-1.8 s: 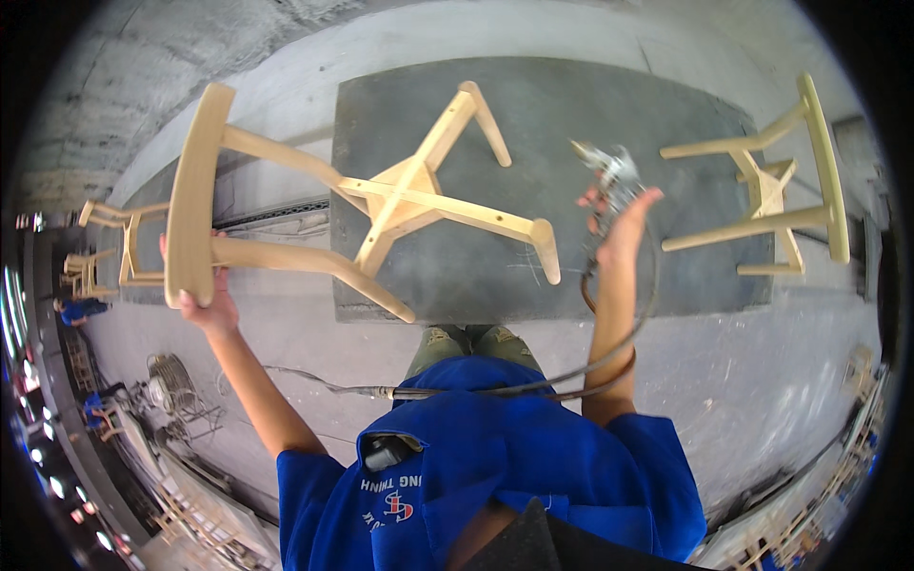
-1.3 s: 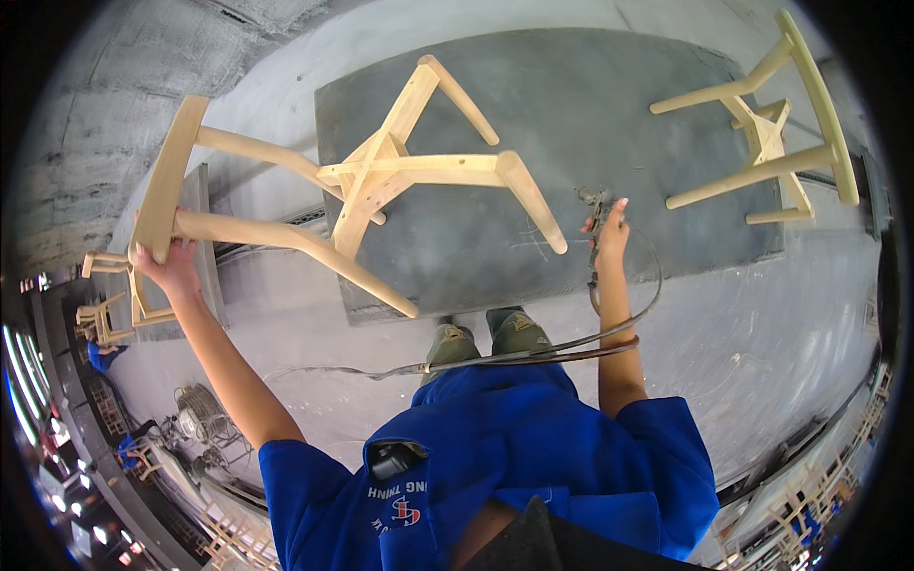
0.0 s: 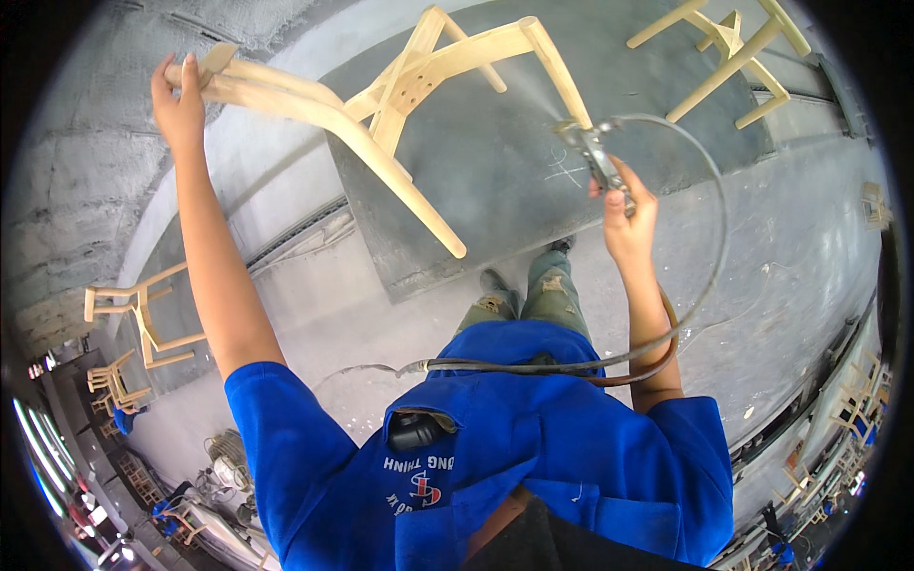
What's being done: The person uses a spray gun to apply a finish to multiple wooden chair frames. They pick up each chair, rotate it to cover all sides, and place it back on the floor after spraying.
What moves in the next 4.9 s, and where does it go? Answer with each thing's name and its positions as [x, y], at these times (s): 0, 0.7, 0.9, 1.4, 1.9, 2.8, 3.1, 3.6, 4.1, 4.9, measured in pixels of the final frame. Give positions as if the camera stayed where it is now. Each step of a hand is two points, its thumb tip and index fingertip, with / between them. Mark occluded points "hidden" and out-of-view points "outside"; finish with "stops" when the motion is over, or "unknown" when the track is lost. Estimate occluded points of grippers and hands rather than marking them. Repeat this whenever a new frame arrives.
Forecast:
light wooden chair frame: [397, 89] [372, 112] [375, 103] [369, 102] [364, 100] [351, 96] [425, 70] [491, 71] [523, 97] [403, 97]
metal spray gun with hoses: [597, 157] [481, 228] [425, 201] [499, 208] [440, 185] [516, 105] [697, 160] [707, 205] [648, 99] [615, 230]
left hand: [193, 55]/[175, 56] [167, 60]/[173, 73] [159, 66]/[165, 83] [164, 74]/[161, 71] unknown
right hand: [601, 191]/[595, 160] [517, 304]/[495, 211] [495, 304]/[445, 181] [501, 236]/[503, 204] [442, 204]/[450, 182] [540, 109]/[521, 112] [748, 165]/[678, 147] [749, 209]/[691, 191] [682, 99]/[630, 107] [628, 203]/[609, 223]

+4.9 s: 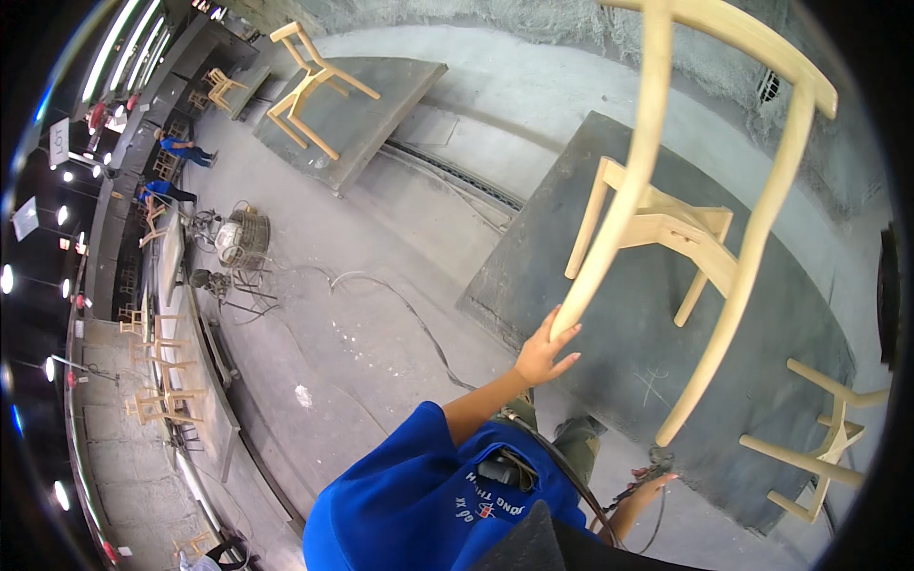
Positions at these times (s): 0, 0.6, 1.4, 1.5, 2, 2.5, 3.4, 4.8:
light wooden chair frame: [671, 228] [650, 163] [660, 184] [657, 183] [645, 172] [637, 159] [599, 156] [617, 255]
metal spray gun with hoses: [650, 474] [644, 276] [624, 291] [646, 276] [591, 246] [614, 278] [672, 149] outside
left hand: [578, 355]/[579, 322] [578, 279]/[561, 230] [564, 252]/[544, 206] [561, 249]/[542, 205] [555, 238]/[539, 198] [552, 230]/[534, 191] [526, 305]/[520, 262] [515, 328]/[506, 321]
right hand: [678, 471]/[652, 464] [669, 300]/[631, 272] [641, 322]/[612, 283] [660, 305]/[633, 272] [583, 253]/[598, 252] [608, 308]/[604, 283] [677, 231]/[682, 170] outside

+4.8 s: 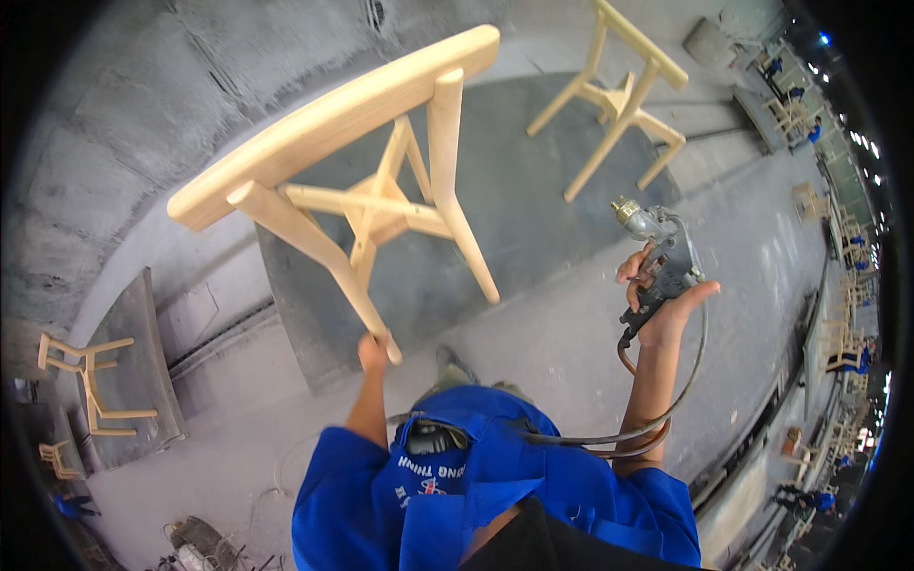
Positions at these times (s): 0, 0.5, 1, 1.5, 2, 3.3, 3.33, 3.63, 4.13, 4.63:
light wooden chair frame: [376, 207] [398, 214] [398, 214] [398, 214] [398, 214] [398, 214] [398, 214] [398, 215] [407, 265] [399, 261]
metal spray gun with hoses: [665, 257] [560, 326] [550, 349] [447, 378] [462, 401] [403, 495] [397, 494] [439, 484] [521, 431] [555, 404]
left hand: [387, 332]/[378, 337] [379, 435]/[383, 451] [379, 504]/[369, 487] [320, 495]/[314, 479] [298, 473]/[301, 455] [288, 357]/[284, 313] [284, 327]/[278, 284] [288, 290]/[291, 252] [405, 284]/[379, 250] [512, 348]/[515, 319]
right hand: [727, 286]/[645, 244] [600, 324]/[555, 323] [587, 354]/[540, 346] [481, 375]/[443, 373] [500, 420]/[450, 400] [430, 527]/[427, 498] [417, 525]/[415, 496] [450, 498]/[431, 489] [521, 447]/[516, 431] [557, 418]/[555, 396]

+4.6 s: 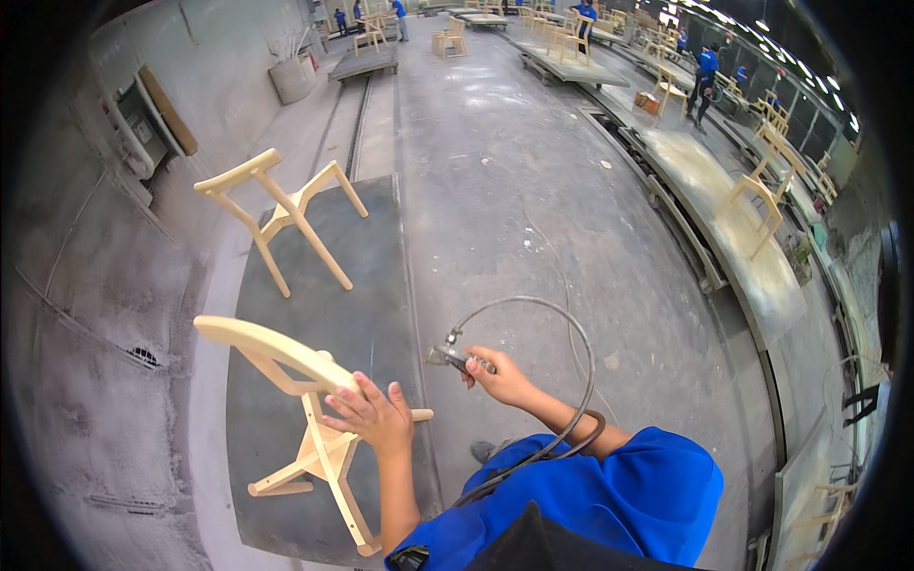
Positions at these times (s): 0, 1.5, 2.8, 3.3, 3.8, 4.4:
light wooden chair frame: [326, 443] [304, 427] stops
metal spray gun with hoses: [457, 358] [470, 383] [445, 473] [442, 468] [367, 467] [399, 414]
left hand: [389, 382]/[352, 373] [443, 546]/[448, 555] [448, 556]/[449, 566] [437, 565]/outside [451, 555]/[450, 562] [442, 555]/[441, 561]
right hand: [462, 361]/[457, 356] [473, 359]/[467, 389] [455, 444]/[439, 481] [439, 452]/[444, 475] [368, 443]/[364, 469] [420, 402]/[395, 417]

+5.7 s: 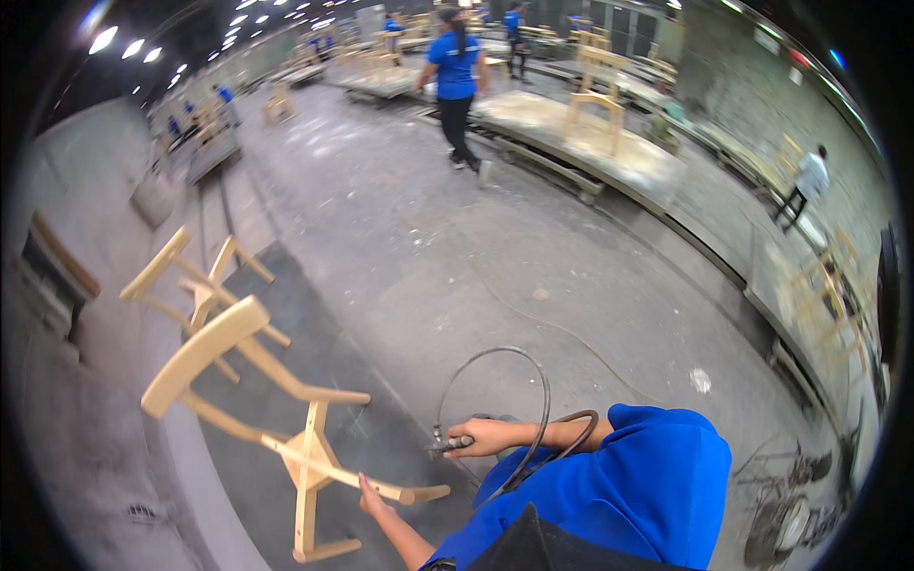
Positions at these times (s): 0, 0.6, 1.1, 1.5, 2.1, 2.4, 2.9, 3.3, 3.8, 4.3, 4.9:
light wooden chair frame: [307, 457] [329, 474] [295, 468] [275, 483] stops
metal spray gun with hoses: [451, 444] [446, 407] [440, 358] [420, 313] [410, 358] [406, 358] [392, 402] [406, 446] [432, 471] [355, 471] [351, 434]
left hand: [357, 474]/[371, 481] [388, 490]/[401, 496] [345, 468]/[362, 472] [337, 447]/[335, 457] [517, 496]/[527, 497] [476, 483]/[498, 494] [488, 509]/[507, 518] [501, 532]/[516, 538] [494, 562]/[508, 568] [476, 558]/[487, 564] [442, 549]/[450, 555]
right hand: [448, 455]/[453, 446] [443, 417]/[450, 412] [433, 343]/[440, 367] [421, 300]/[425, 323] [406, 335]/[409, 364] [407, 331]/[401, 365] [395, 368]/[389, 412] [403, 415]/[407, 458] [418, 451]/[432, 474] [357, 446]/[352, 477] [361, 411]/[346, 438]

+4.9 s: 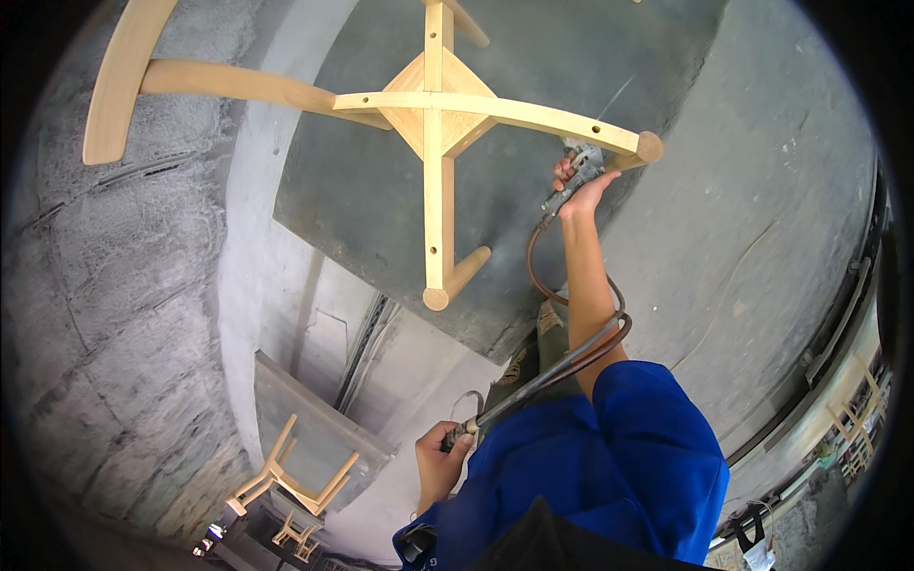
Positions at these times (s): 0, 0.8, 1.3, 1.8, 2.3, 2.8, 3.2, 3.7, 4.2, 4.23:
metal spray gun with hoses: [581, 164] [720, 132] [549, 144] [164, 305] hidden hidden [65, 176] [760, 302] [818, 308] [821, 303]
left hand: [472, 432]/[466, 433] [461, 484]/[464, 470] [436, 493]/[443, 484] [392, 472]/[400, 465] [391, 486]/[399, 470] [426, 490]/[432, 475] [462, 499]/[465, 488] [566, 398]/[563, 393] [706, 300]/[699, 290] [709, 295]/[702, 285]
right hand: [623, 173]/[572, 158] [759, 148]/[694, 130] [594, 134]/[517, 147] [143, 351]/[138, 233] unknown

